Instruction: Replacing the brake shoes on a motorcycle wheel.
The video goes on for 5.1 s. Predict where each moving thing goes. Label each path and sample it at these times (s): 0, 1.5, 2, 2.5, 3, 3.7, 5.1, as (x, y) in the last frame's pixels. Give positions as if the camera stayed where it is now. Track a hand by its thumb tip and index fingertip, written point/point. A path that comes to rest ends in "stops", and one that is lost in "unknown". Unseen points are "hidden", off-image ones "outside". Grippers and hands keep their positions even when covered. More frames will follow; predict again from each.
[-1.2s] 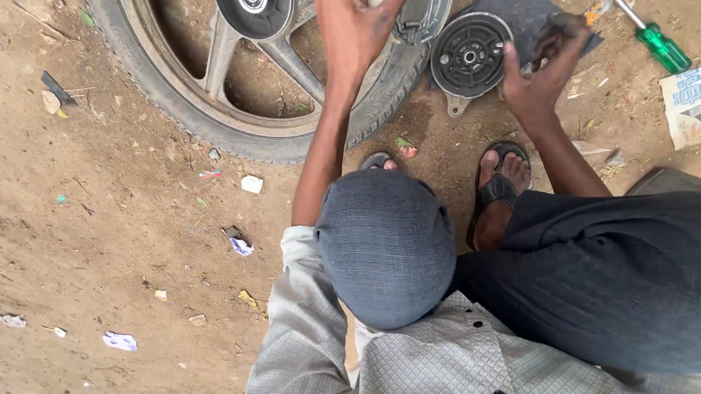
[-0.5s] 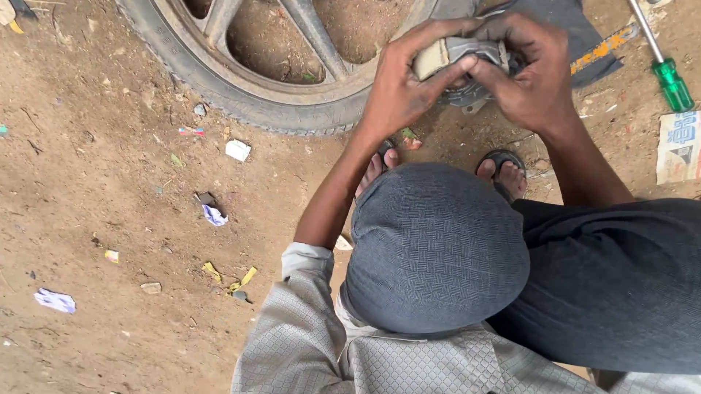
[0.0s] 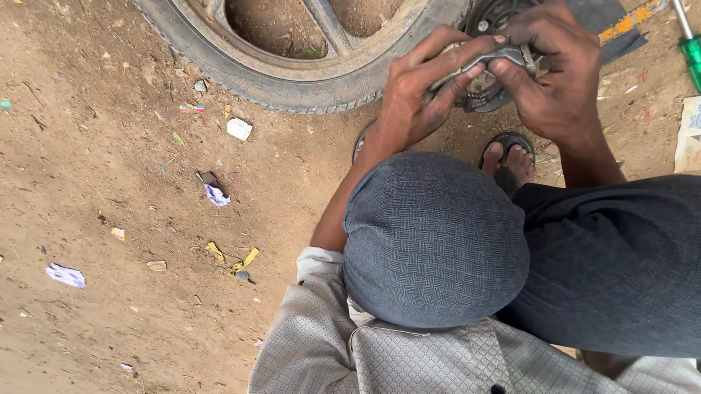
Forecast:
grey brake shoe pair with springs: (484, 63) (494, 71) (526, 74) (662, 98) outside outside (694, 273)
left hand: (479, 67)/(492, 38) (480, 52)/(489, 38) (502, 119)/(530, 23) (601, 139)/outside unknown
right hand: (491, 64)/(505, 47) (477, 101)/(487, 70) (505, 108)/(549, 55) (598, 148)/outside outside outside outside

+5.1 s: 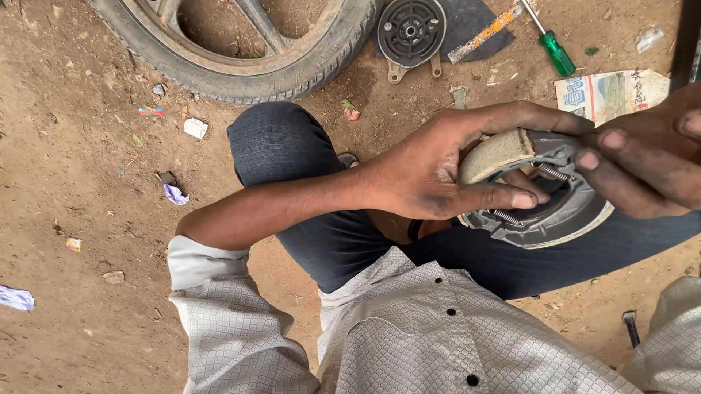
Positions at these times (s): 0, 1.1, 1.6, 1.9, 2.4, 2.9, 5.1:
grey brake shoe pair with springs: (533, 188) (584, 125) (568, 70) (566, 68) (570, 91) (517, 51) (407, 41)
left hand: (528, 205)/(562, 130) (530, 130)/(544, 64) (451, 58)/(492, 8) (524, 110)/(536, 54) (509, 135)/(534, 131) (464, 131)/(521, 53) (377, 62)/(355, 38)
right hand: (617, 146)/(604, 159) (658, 146)/(655, 130) (611, 84)/(625, 46) (617, 43)/(600, 33) outside (541, 71)/(533, 23) (674, 35)/(661, 47)

